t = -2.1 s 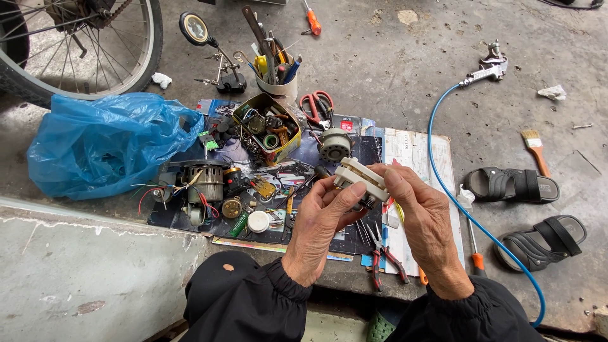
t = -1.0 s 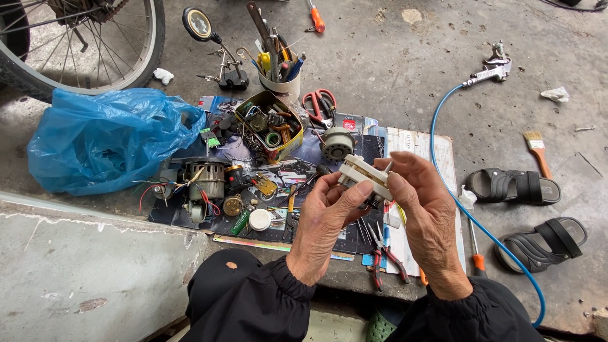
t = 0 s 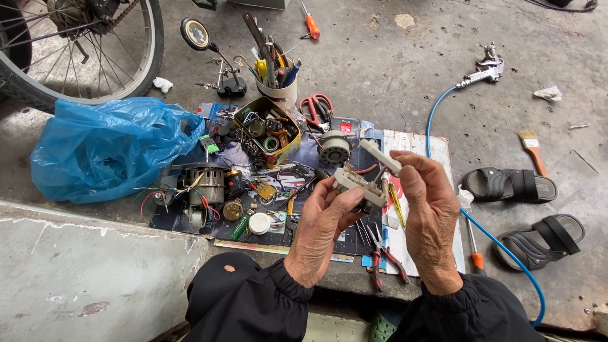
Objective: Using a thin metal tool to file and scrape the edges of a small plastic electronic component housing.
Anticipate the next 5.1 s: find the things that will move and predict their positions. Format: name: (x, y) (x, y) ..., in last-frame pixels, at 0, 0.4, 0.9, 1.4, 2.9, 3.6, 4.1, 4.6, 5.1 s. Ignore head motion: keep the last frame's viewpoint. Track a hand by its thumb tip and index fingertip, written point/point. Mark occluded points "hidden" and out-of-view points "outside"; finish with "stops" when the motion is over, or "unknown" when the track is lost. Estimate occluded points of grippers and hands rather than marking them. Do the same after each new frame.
cream plastic gearbox housing with gears and shaft: (359, 189) (358, 187) (359, 193) (371, 232) (366, 248) (368, 251) (366, 252) (364, 253) (359, 256)
cream plastic housing cover: (381, 157) (381, 179) hidden hidden (368, 215) stops
left hand: (352, 196)/(350, 177) (347, 200)/(350, 175) (347, 220)/(351, 169) (353, 262)/(359, 205) (358, 274)/(352, 216) (359, 281)/(354, 218) (359, 280)/(353, 217) (348, 275)/(352, 220) (344, 263)/(347, 222)
right hand: (405, 176)/(399, 162) (401, 179)/(384, 179) (415, 207)/(413, 171) (372, 276)/(405, 225) (364, 287)/(395, 241) (364, 290)/(397, 248) (363, 290)/(396, 249) (362, 289)/(396, 254) (360, 288)/(389, 257)

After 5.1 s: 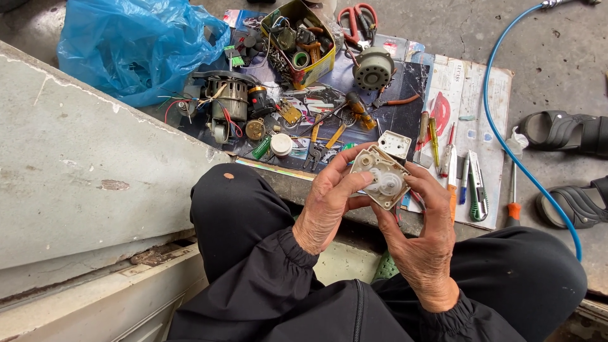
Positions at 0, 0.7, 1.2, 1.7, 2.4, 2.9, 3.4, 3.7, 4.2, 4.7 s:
cream plastic gearbox housing with gears and shaft: (381, 178) (382, 181) (387, 182) (393, 178) (440, 168) (429, 162) (437, 160) (431, 158) (431, 158) (425, 165)
left hand: (365, 180)/(373, 147) (371, 183)/(378, 151) (376, 181)/(385, 153) (382, 185)/(393, 151) (426, 199)/(414, 146) (412, 188)/(403, 137) (403, 173)/(421, 129) (394, 160)/(408, 162) (396, 159)/(424, 141) (385, 149)/(414, 138)
right hand: (378, 210)/(411, 178) (371, 213)/(393, 177) (374, 213)/(394, 182) (379, 210)/(398, 175) (450, 202)/(457, 158) (433, 193)/(448, 145) (411, 194)/(468, 146) (400, 179)/(458, 144) (398, 186)/(463, 143) (398, 196)/(457, 152)

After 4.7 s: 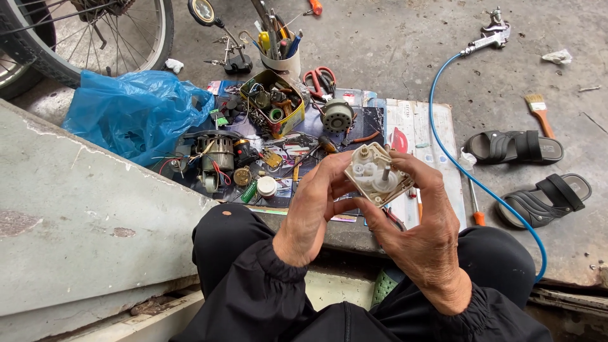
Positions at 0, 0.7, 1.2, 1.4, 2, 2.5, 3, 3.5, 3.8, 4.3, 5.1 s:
cream plastic gearbox housing with gears and shaft: (378, 175) (371, 178) (371, 179) (366, 178) (368, 182) (369, 181) (375, 191) (374, 199) (372, 199) (369, 199) (360, 201)
left hand: (341, 165)/(368, 154) (350, 159)/(358, 163) (347, 175)/(340, 148) (359, 182)/(350, 154) (355, 177)/(355, 161) (343, 191)/(351, 163) (359, 198)/(364, 167) (369, 212)/(363, 176) (368, 216)/(360, 179) (354, 213)/(356, 176) (340, 204)/(346, 181)
right hand: (362, 205)/(399, 161) (360, 204)/(387, 166) (359, 206)/(390, 170) (359, 207)/(386, 170) (357, 207)/(385, 172) (355, 207)/(387, 175) (357, 215)/(395, 186) (355, 224)/(399, 203) (352, 225)/(387, 206) (349, 228)/(380, 199) (343, 233)/(366, 198)

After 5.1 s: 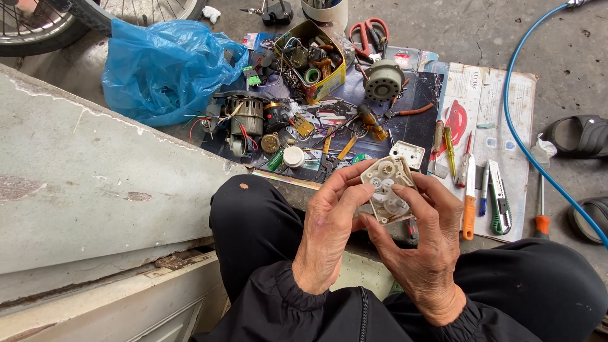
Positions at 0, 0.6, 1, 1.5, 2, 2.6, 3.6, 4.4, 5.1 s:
cream plastic gearbox housing with gears and shaft: (390, 189) (386, 187) (386, 188) (386, 188) (385, 188) (383, 188) (393, 177) (394, 175) (392, 171)
left hand: (366, 191)/(377, 165) (363, 187)/(373, 163) (360, 185)/(372, 164) (360, 186)/(370, 164) (360, 187)/(371, 165) (362, 185)/(368, 168) (359, 168)/(368, 174) (360, 168)/(370, 165) (360, 171)/(370, 158)
right hand: (367, 220)/(398, 186) (366, 218)/(395, 183) (370, 218)/(396, 183) (367, 218)/(394, 183) (367, 219)/(393, 185) (362, 217)/(394, 182) (369, 205)/(398, 175) (378, 206)/(406, 167) (377, 202)/(406, 158)

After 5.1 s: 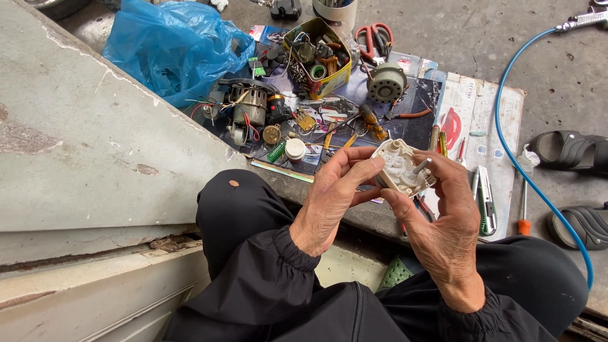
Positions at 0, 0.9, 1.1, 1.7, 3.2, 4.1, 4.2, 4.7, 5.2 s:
cream plastic gearbox housing with gears and shaft: (403, 169) (401, 168) (402, 165) (388, 170) (388, 172) (387, 174) (388, 174) (391, 177) (391, 184)
left hand: (373, 165)/(380, 155) (368, 161)/(378, 155) (363, 158)/(376, 148) (361, 161)/(387, 156) (368, 168)/(385, 154) (367, 169)/(384, 156) (368, 169)/(385, 157) (370, 171)/(386, 162) (370, 171)/(387, 171)
right hand: (385, 199)/(417, 157) (385, 198)/(415, 158) (399, 195)/(421, 157) (387, 201)/(404, 161) (382, 199)/(395, 171) (380, 202)/(397, 175) (379, 202)/(396, 174) (379, 202)/(393, 174) (383, 202)/(392, 179)

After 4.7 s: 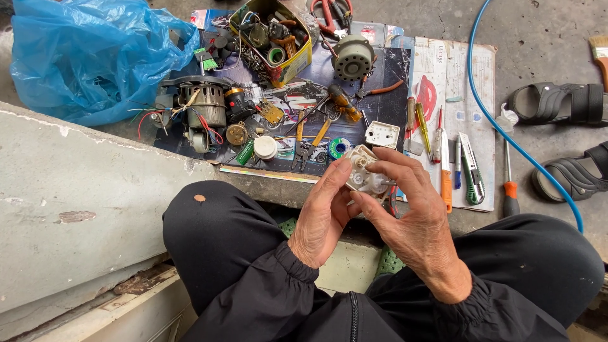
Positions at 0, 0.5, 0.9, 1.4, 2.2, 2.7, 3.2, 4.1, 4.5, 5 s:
cream plastic gearbox housing with gears and shaft: (367, 173) (368, 181) (368, 182) (366, 184) (364, 187) (359, 187) (354, 172) (355, 166) (289, 129) (296, 62)
left hand: (344, 169)/(360, 155) (344, 169)/(363, 164) (343, 171)/(362, 164) (345, 171)/(363, 163) (349, 176)/(364, 168) (343, 172)/(360, 167) (336, 169)/(348, 163) (348, 186)/(346, 151) (260, 140)/(283, 117) (258, 49)/(294, 47)
right hand: (358, 203)/(369, 170) (362, 203)/(368, 176) (363, 203)/(371, 177) (365, 204)/(373, 182) (373, 208)/(373, 182) (371, 207)/(371, 179) (368, 192)/(370, 177) (364, 195)/(375, 185) (456, 161)/(462, 144) (375, 154)/(375, 157)

